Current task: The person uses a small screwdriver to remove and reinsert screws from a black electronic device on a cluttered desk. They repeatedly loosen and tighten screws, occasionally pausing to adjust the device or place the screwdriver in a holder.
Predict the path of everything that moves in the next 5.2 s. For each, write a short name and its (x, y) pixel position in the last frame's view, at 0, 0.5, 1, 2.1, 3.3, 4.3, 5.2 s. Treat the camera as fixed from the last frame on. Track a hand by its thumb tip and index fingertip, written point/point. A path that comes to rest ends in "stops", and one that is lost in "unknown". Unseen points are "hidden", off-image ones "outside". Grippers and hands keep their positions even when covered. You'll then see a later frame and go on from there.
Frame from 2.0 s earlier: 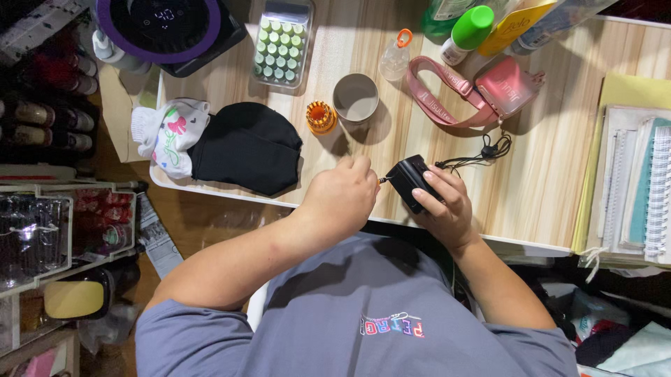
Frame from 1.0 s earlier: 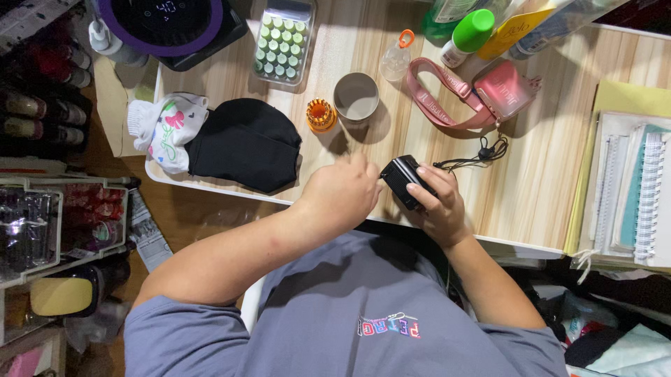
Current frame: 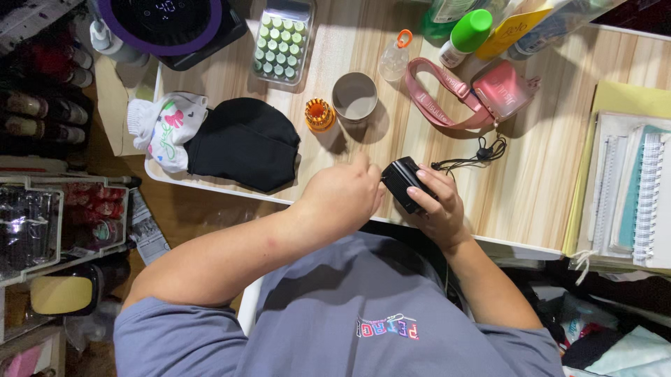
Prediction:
left hand: (372, 192)/(364, 187) (365, 194)/(364, 185) (364, 192)/(366, 183) (368, 197)/(374, 190) (359, 202)/(364, 185) (358, 194)/(368, 187) (361, 193)/(368, 187)
right hand: (395, 196)/(410, 190) (395, 197)/(410, 190) (394, 197)/(407, 188) (390, 207)/(402, 186) (390, 196)/(384, 186) stops

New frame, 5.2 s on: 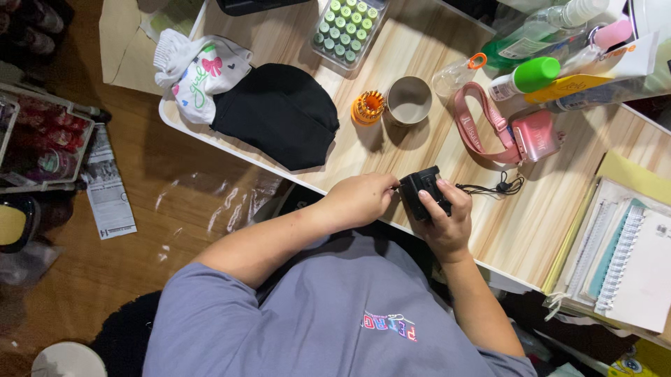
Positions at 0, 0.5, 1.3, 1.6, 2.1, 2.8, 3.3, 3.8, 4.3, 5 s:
black electronic device with cord: (424, 193) (433, 191) (445, 186) (443, 185) (468, 189) stops
small orange screwdriver: (392, 188) (388, 186) (382, 181) (377, 185) (364, 184) (367, 171) (347, 135) (342, 108) (347, 109) (358, 113)
left hand: (390, 192)/(394, 188) (388, 192)/(394, 184) (383, 182)/(400, 177) (378, 188)/(396, 181) (362, 186)/(381, 180) (373, 185)/(375, 165) (354, 143)/(364, 119) (361, 106)/(359, 100) (363, 109)/(365, 101) (363, 116)/(367, 98)
right hand: (410, 203)/(421, 193) (417, 198)/(432, 189) (442, 193)/(468, 172) (427, 190)/(445, 167) (388, 186)/(389, 175) (398, 168)/(402, 165) (403, 161)/(408, 155) (397, 165)/(401, 157) stops

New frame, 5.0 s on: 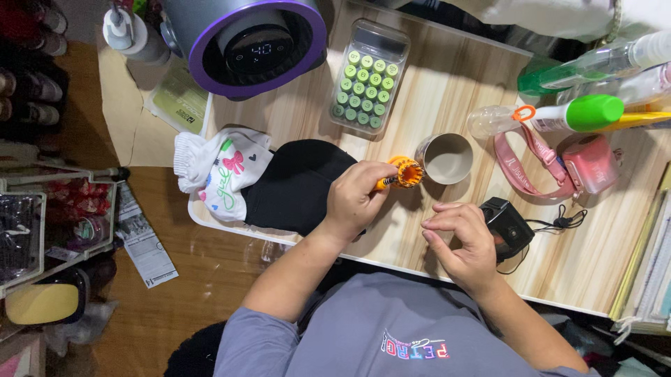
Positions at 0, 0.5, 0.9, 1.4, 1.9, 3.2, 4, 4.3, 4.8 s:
left hand: (389, 182)/(392, 168) (392, 190)/(397, 170) (390, 190)/(395, 170) (395, 191)/(394, 168) (405, 192)/(390, 162) (411, 199)/(386, 163) (401, 195)/(393, 164) (398, 194)/(395, 163) (391, 196)/(397, 164)
right hand: (425, 232)/(430, 225) (423, 233)/(428, 226) (425, 232)/(429, 224) (426, 223)/(432, 214) (427, 222)/(434, 213) (422, 221)/(429, 208) (414, 196)/(431, 177) (411, 194)/(432, 176) (406, 197)/(428, 175)

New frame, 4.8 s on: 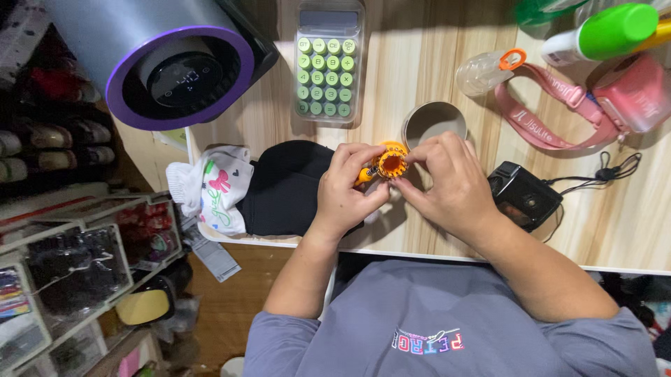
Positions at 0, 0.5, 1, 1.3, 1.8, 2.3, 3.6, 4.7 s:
small metal screwdriver bit: hidden hidden hidden hidden (418, 170) (422, 177) (425, 188) (418, 179)
right hand: (397, 181)/(412, 155) (398, 182)/(412, 160) (397, 185)/(399, 175) (402, 183)/(410, 175) (428, 170)/(434, 156) (431, 182)/(431, 161) (434, 193)/(425, 164) (434, 196)/(435, 173)

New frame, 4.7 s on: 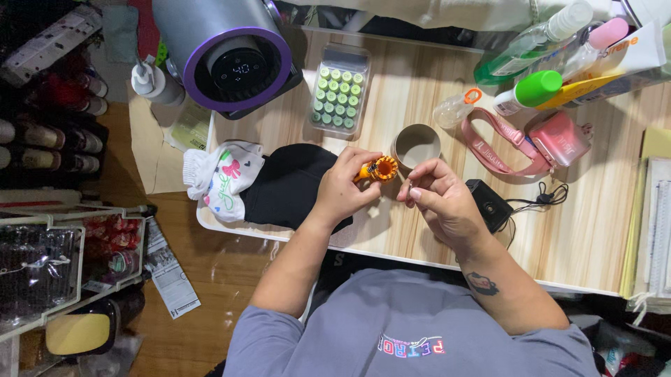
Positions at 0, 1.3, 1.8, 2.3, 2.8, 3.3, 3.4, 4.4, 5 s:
right hand: (415, 193)/(416, 176) (403, 194)/(414, 180) (391, 186)/(397, 179) (385, 184)/(389, 175) (389, 181)/(391, 172) (386, 180)/(390, 172) (386, 180)/(389, 173) (381, 184)/(387, 175) (391, 178)/(398, 170)

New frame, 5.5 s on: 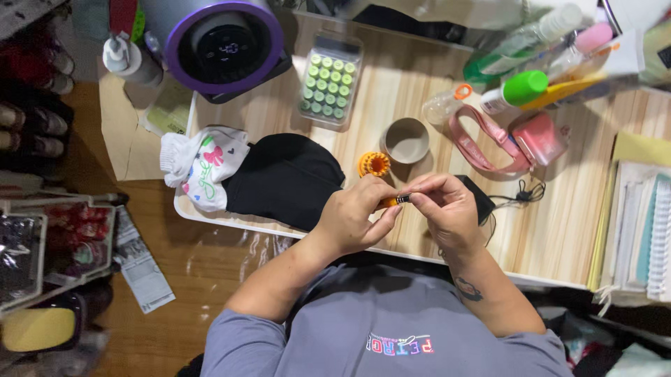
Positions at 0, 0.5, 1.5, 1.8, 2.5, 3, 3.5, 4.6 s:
black electronic device with cord: (475, 199) (475, 199) (475, 199) (475, 199) (457, 194) stops
small orange screwdriver: (391, 201) (408, 216) (436, 233) (441, 217) (436, 205) stops
small metal screwdriver bit: (411, 197) (419, 213) (431, 231) (456, 211) (449, 200) stops
left hand: (397, 207)/(393, 193) (412, 224)/(411, 209) (423, 241)/(441, 226) (431, 228)/(443, 215) (425, 221)/(435, 208) (423, 221)/(434, 209) (421, 222)/(431, 210) (418, 227)/(431, 210)
right hand: (416, 197)/(421, 191) (422, 215)/(430, 211) (423, 234)/(422, 229) (434, 225)/(449, 207) (413, 212)/(454, 182) stops

